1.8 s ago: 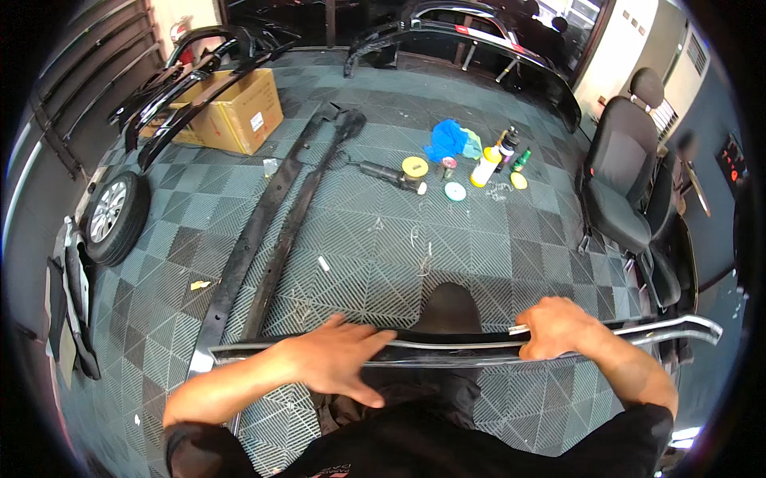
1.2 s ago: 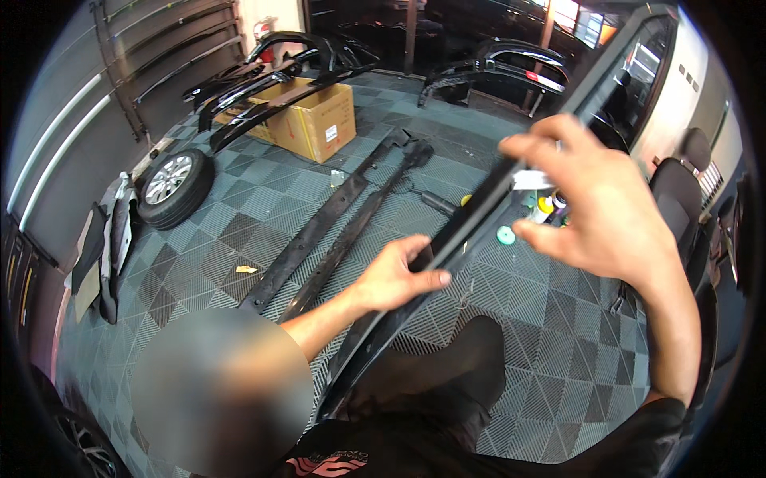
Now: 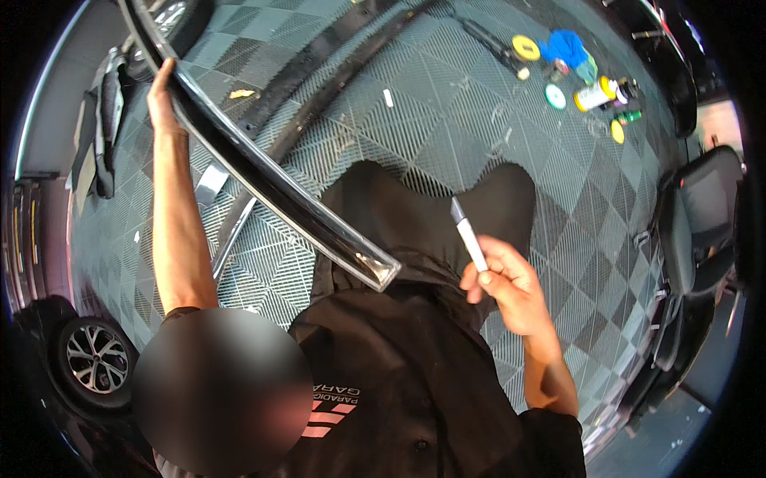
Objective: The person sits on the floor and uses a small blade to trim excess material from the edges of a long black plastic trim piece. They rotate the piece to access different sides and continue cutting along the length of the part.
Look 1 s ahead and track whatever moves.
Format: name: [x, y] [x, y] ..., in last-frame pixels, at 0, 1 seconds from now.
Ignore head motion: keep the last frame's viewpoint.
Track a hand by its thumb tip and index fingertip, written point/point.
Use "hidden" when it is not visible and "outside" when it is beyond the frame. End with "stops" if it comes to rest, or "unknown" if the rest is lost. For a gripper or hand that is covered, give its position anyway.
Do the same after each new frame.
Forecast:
long glossy black plastic trim piece: [215, 131] [353, 70]
small silver utility knife: [470, 241] [537, 253]
left hand: [165, 58]/[178, 72] outside
right hand: [483, 270]/[472, 241] [540, 277]/[543, 256]

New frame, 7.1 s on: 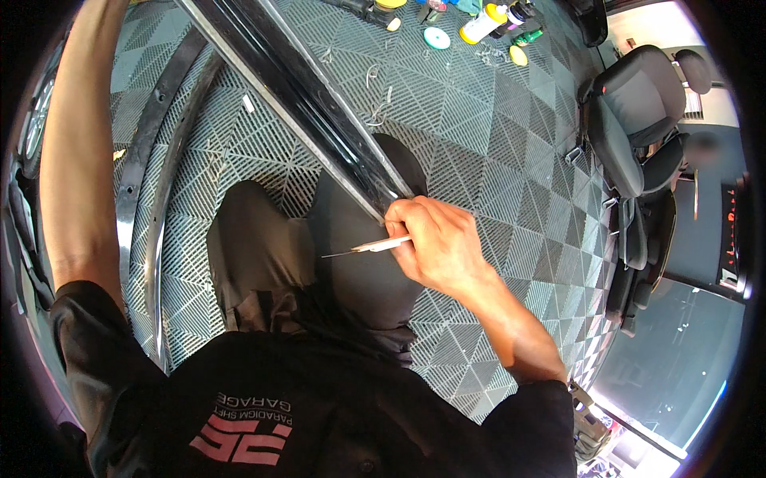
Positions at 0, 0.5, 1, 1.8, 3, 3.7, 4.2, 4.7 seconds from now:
long glossy black plastic trim piece: hidden hidden [260, 66] outside [192, 26] [107, 121] [84, 144] [60, 159]
small silver utility knife: [377, 245] [538, 128] [471, 130] outside [386, 124] [341, 183] [134, 181] [89, 201]
right hand: [394, 230]/[401, 224] [513, 131]/[512, 137] [473, 142]/[459, 136] [326, 5]/outside [336, 159]/[336, 152] [342, 211]/[317, 180] [149, 245]/[143, 163] [140, 266]/[89, 206]

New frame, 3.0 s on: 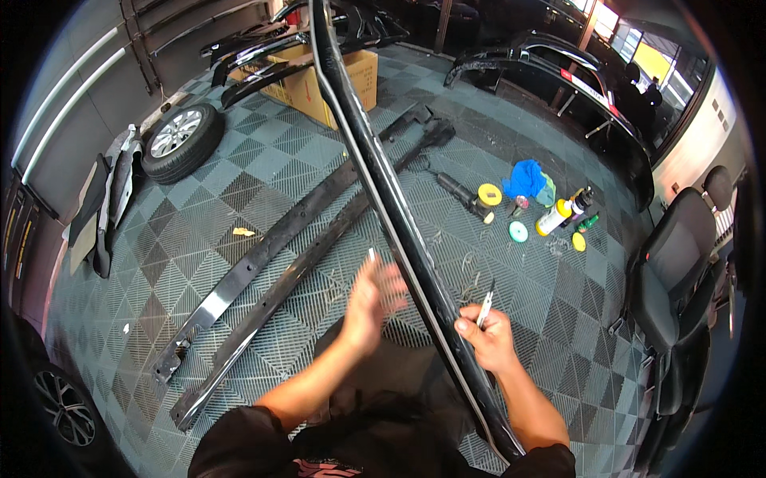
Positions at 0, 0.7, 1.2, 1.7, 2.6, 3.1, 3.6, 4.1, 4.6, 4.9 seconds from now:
long glossy black plastic trim piece: [390, 209] [347, 249] [319, 248] [296, 241] [294, 246] [293, 252] [292, 257] [283, 257] stops
small silver utility knife: [485, 308] [463, 334] [377, 298] [332, 289] [331, 290] [334, 297] [337, 306] [333, 309] stops
left hand: [369, 287]/[380, 258] [318, 236]/[353, 241] [296, 264]/[344, 258] [285, 282]/[335, 283] [286, 294]/[331, 287] [285, 297]/[335, 298] [286, 302]/[330, 296] [275, 305]/[325, 302] stops
right hand: [456, 322]/[454, 318] [462, 346]/[449, 330] [375, 331]/[386, 293] [351, 338]/[344, 294] [351, 343]/[340, 296] [354, 352]/[344, 303] [361, 358]/[348, 312] [351, 361]/[341, 313] [355, 361]/[341, 316] [357, 366]/[345, 320]

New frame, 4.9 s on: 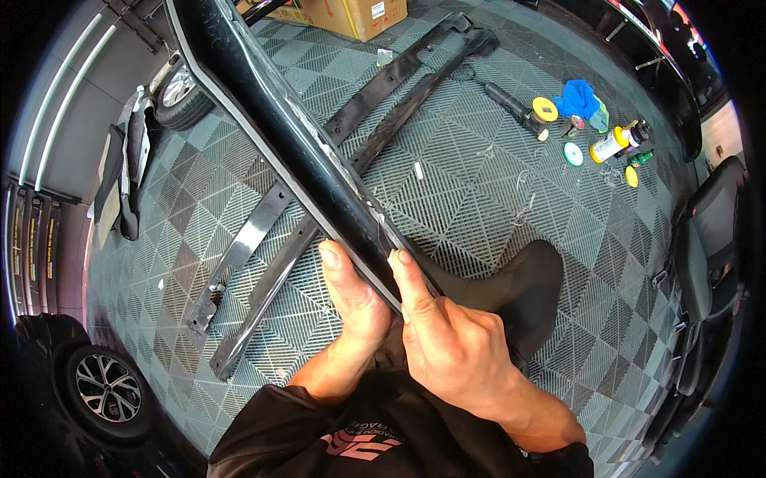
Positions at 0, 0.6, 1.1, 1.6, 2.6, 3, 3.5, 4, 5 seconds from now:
long glossy black plastic trim piece: [317, 179] [316, 188] [319, 193] [318, 196] [319, 208] [319, 210] [316, 207] [316, 209] [316, 223]
small silver utility knife: [390, 247] [395, 257] [400, 265] [403, 273] [414, 299] [412, 302] [410, 298] [409, 296] [417, 312]
left hand: [311, 248]/[376, 229] [299, 254]/[374, 240] [301, 259]/[375, 243] [295, 259]/[368, 244] [287, 255]/[359, 237] [288, 256]/[361, 242] [283, 252]/[355, 236] [283, 255]/[355, 239] [282, 257]/[351, 241]
right hand: [419, 314]/[407, 256] [423, 322]/[411, 264] [428, 326]/[417, 271] [431, 332]/[421, 279] [428, 347]/[426, 297] [429, 348]/[426, 300] [429, 346]/[425, 296] [428, 346]/[424, 294] [432, 354]/[431, 309]

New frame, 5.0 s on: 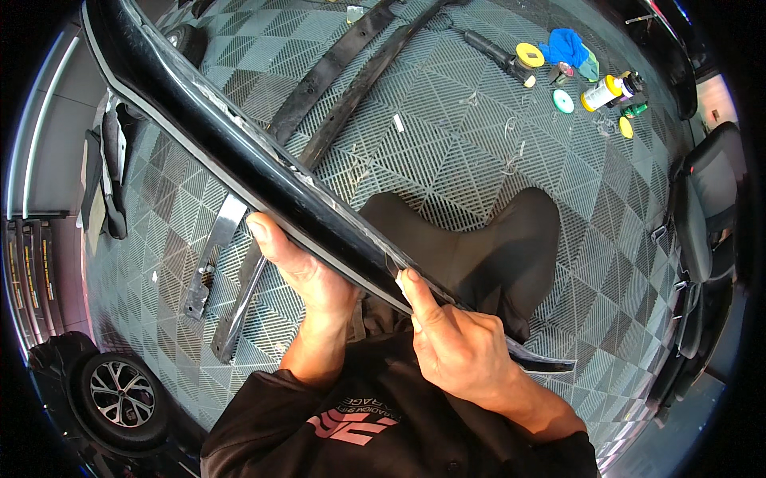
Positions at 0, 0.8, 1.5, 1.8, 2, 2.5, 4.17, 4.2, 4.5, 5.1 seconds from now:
long glossy black plastic trim piece: [270, 185] [280, 192] [285, 193] [280, 191] [280, 193] [279, 199] [282, 203] stops
small silver utility knife: [397, 275] [409, 284] [405, 283] [403, 281] [405, 282] [413, 290] [414, 299] [414, 301] [418, 295] [411, 292]
right hand: [419, 321]/[411, 270] [431, 329]/[423, 281] [430, 329]/[422, 281] [426, 329]/[420, 279] [430, 326]/[423, 280] [435, 333]/[430, 289] [445, 337]/[436, 298] [445, 339]/[436, 299] [439, 333]/[434, 295] [435, 332]/[425, 292]

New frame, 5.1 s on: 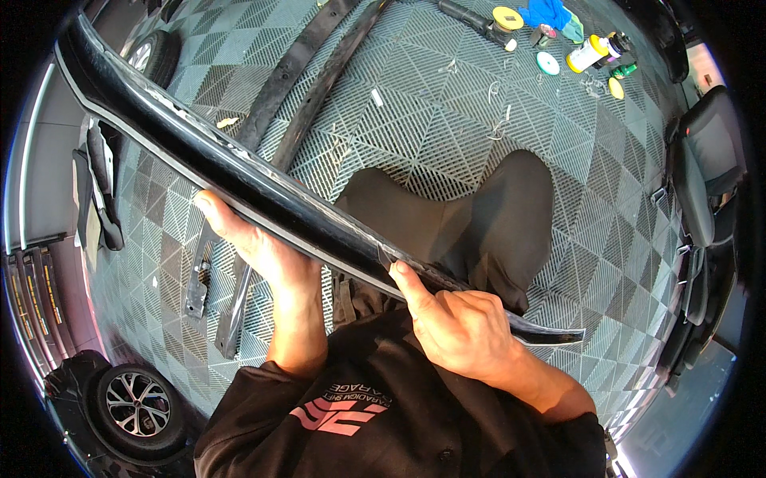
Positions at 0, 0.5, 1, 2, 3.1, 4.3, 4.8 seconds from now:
long glossy black plastic trim piece: [248, 185] [252, 188] [257, 190] [252, 152] [300, 107] [314, 97] [316, 88]
small silver utility knife: [390, 266] [400, 267] [410, 270] [457, 250] [446, 215] [438, 206] [446, 207]
left hand: [194, 206]/[263, 183] [195, 204]/[263, 186] [193, 200]/[259, 183] [218, 180]/[290, 184] [236, 186]/[250, 175] unknown
right hand: [421, 308]/[403, 266] [430, 307]/[415, 264] [439, 306]/[425, 266] [432, 276]/[432, 231] [428, 233]/[405, 232] [418, 222]/[398, 208] [422, 222]/[404, 220]

